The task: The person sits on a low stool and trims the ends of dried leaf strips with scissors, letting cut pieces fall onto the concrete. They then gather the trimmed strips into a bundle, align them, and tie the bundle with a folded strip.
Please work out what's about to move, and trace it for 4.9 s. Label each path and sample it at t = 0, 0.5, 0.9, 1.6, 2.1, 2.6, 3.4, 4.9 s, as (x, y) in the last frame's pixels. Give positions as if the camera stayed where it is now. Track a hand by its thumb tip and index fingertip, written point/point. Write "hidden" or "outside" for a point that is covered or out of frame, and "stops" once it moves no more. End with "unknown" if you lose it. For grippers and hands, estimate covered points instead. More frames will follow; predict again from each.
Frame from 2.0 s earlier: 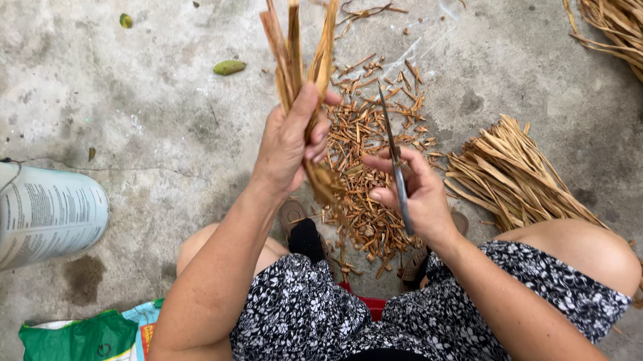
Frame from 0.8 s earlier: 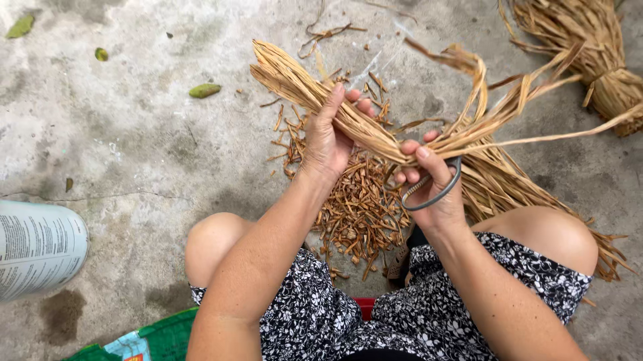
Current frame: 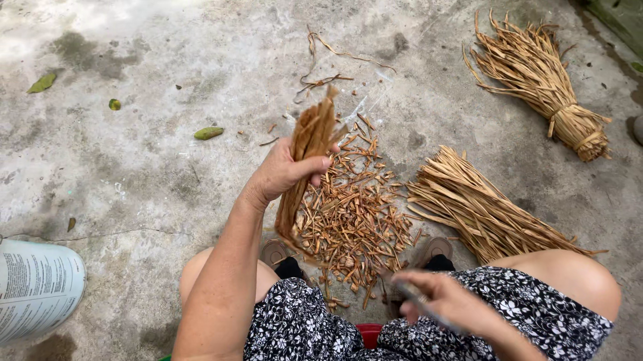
metal scissors: (422, 303) (441, 156) (495, 154) (427, 245) stops
small handful of dried leaf strips: (304, 165) (351, 189) (309, 159) (545, 103) (460, 222) hidden hidden hidden
large bundle of dried leaf strips: (487, 213) (487, 213) (487, 213) (487, 213) (487, 213) (521, 175) (507, 190) (595, 46)
left hand: (328, 162)/(334, 149) (371, 203)/(385, 181) (333, 151)/(331, 143) (556, 98)/(551, 99) (427, 196)/(420, 212) (440, 225)/(424, 242) (434, 224)/(424, 232) (522, 80)/(511, 71)
right hand: (403, 310)/(388, 281) (427, 177)/(430, 138) (480, 179)/(472, 146) (500, 229)/(553, 164) (474, 234)/(481, 216) (470, 185)/(487, 169) (446, 190)/(441, 189) (531, 101)/(505, 96)

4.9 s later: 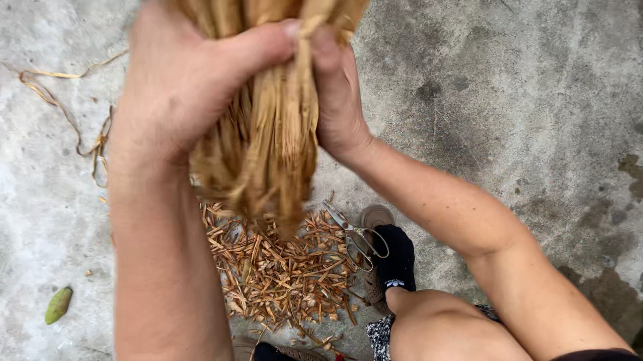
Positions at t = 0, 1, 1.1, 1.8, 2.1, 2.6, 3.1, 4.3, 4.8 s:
large bundle of dried leaf strips: (266, 110) (310, 168) (309, 170) (305, 179) (305, 180) (307, 179) (304, 179) (305, 173) (302, 186)
single dried leaf tying strip: hidden hidden hidden (424, 170) (577, 162) (421, 215) (404, 194) (393, 189) (465, 231)
left hand: (277, 49)/(257, 18) (381, 188)/(353, 135) (383, 189)/(354, 133) (383, 194)/(356, 137) (383, 191)/(356, 137) (382, 193)/(354, 140) (378, 185)/(352, 142) (370, 177)/(345, 149) (374, 201)/(349, 158)
right hand: (324, 59)/(295, 37) (368, 163)/(354, 170) (370, 168)/(358, 177) (427, 163)/(421, 163) (630, 166)/(621, 165) (417, 203)/(411, 196) (390, 176)/(386, 176) (372, 156)/(364, 155) (379, 146)/(361, 145)

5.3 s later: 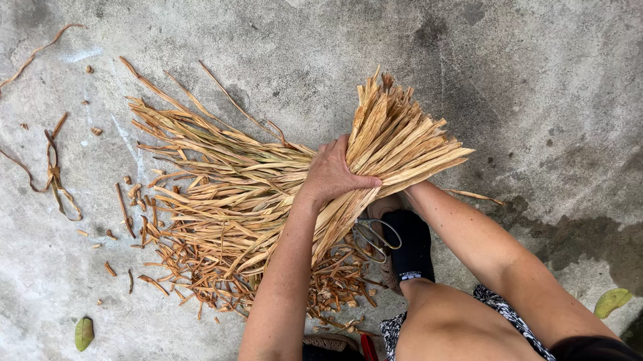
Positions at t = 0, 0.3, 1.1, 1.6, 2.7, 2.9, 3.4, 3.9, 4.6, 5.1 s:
single dried leaf tying strip: (467, 195) (470, 194) (473, 188) (480, 197) (364, 177) (363, 162) (378, 152) (368, 148) (370, 155) (370, 174)
left hand: (382, 190)/(351, 141) (382, 189)/(353, 137) (381, 187)/(355, 135) (373, 145)/(335, 112) (351, 140)/(344, 126) (344, 141)/(341, 132) (388, 173)/(361, 139) (374, 162)/(358, 147) (373, 159)/(366, 155) (369, 157)/(364, 152)
right hand: (369, 121)/(349, 120) (368, 122)/(351, 119) (361, 126)/(348, 121) (368, 154)/(366, 138) (361, 172)/(349, 167) (349, 158)/(338, 156) (354, 141)/(343, 141) (345, 136)/(338, 140) (353, 128)/(343, 131) (370, 164)/(342, 161)

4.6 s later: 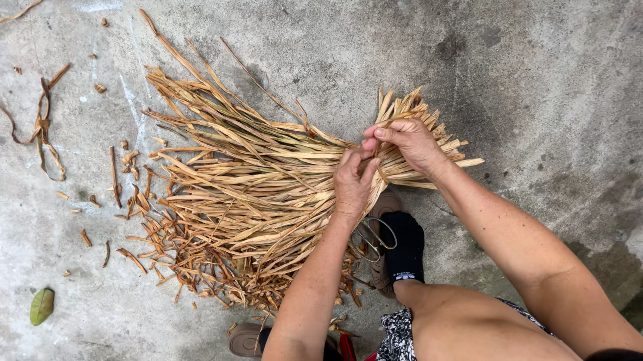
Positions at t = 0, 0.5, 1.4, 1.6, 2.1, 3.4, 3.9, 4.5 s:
single dried leaf tying strip: (378, 155) (375, 174) (374, 157) (378, 157) (372, 158) (368, 155) (369, 157) (374, 160)
left hand: (378, 160)/(371, 156) (372, 159)/(368, 154) (375, 159)/(373, 153) (375, 161)/(375, 151) (374, 164)/(371, 155) (373, 174)/(361, 154) (364, 170)/(365, 159) (374, 165)/(370, 160)
right hand: (368, 125)/(357, 127) (378, 163)/(353, 155) (364, 142)/(370, 137) (388, 147)/(390, 140) (368, 146)/(376, 137) (376, 168)/(382, 157) (377, 165)/(380, 151) (367, 156)/(372, 158)

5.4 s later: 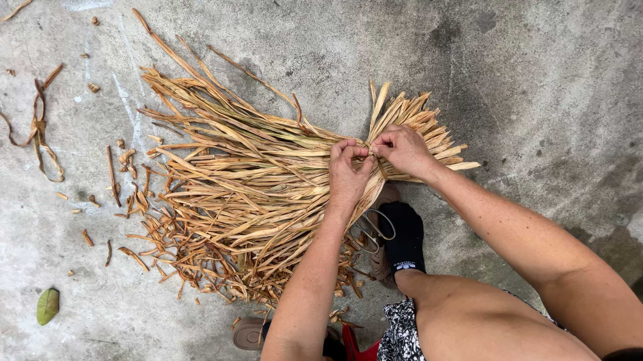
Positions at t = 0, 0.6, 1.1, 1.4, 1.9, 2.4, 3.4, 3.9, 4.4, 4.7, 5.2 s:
large bundle of dried leaf strips: (295, 175) (295, 175) (295, 175) (304, 176) (326, 261) outside outside outside outside outside outside
left hand: (372, 159)/(366, 154) (329, 142)/(316, 132) (278, 108)/(236, 94) (418, 156)/(373, 109) (339, 311)/(291, 249) outside outside outside outside outside outside
right hand: (366, 148)/(370, 148) (377, 149)/(377, 143) (389, 203)/(389, 206) (417, 171)/(404, 159) (372, 246)/(342, 190) outside outside outside outside outside unknown

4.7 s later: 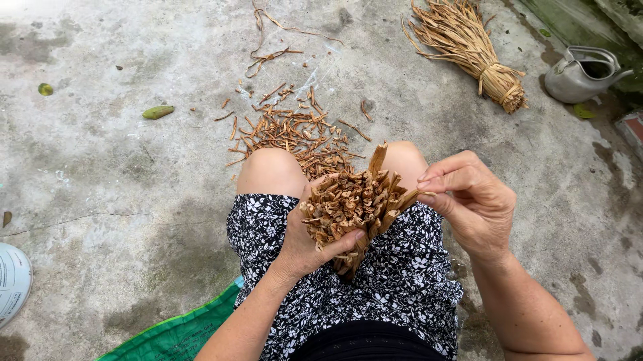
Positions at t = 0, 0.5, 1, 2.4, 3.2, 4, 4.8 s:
large bundle of dried leaf strips: (352, 213) (354, 214) (345, 211) (289, 233) (296, 228) (298, 232) (330, 238)
single dried leaf tying strip: hidden hidden hidden (316, 239) (324, 247) (333, 248) hidden
left hand: (363, 235)/(338, 180) (366, 240)/(339, 178) (354, 234)/(331, 181) (250, 250)/(239, 203) (264, 247)/(256, 200) (268, 260)/(257, 199) (339, 274)/(311, 203)
right hand: (423, 196)/(432, 188) (501, 173)/(521, 165) (453, 169)/(450, 131) (343, 228)/(348, 222) (364, 235)/(370, 231) (372, 243)/(371, 233) (419, 208)/(369, 186)

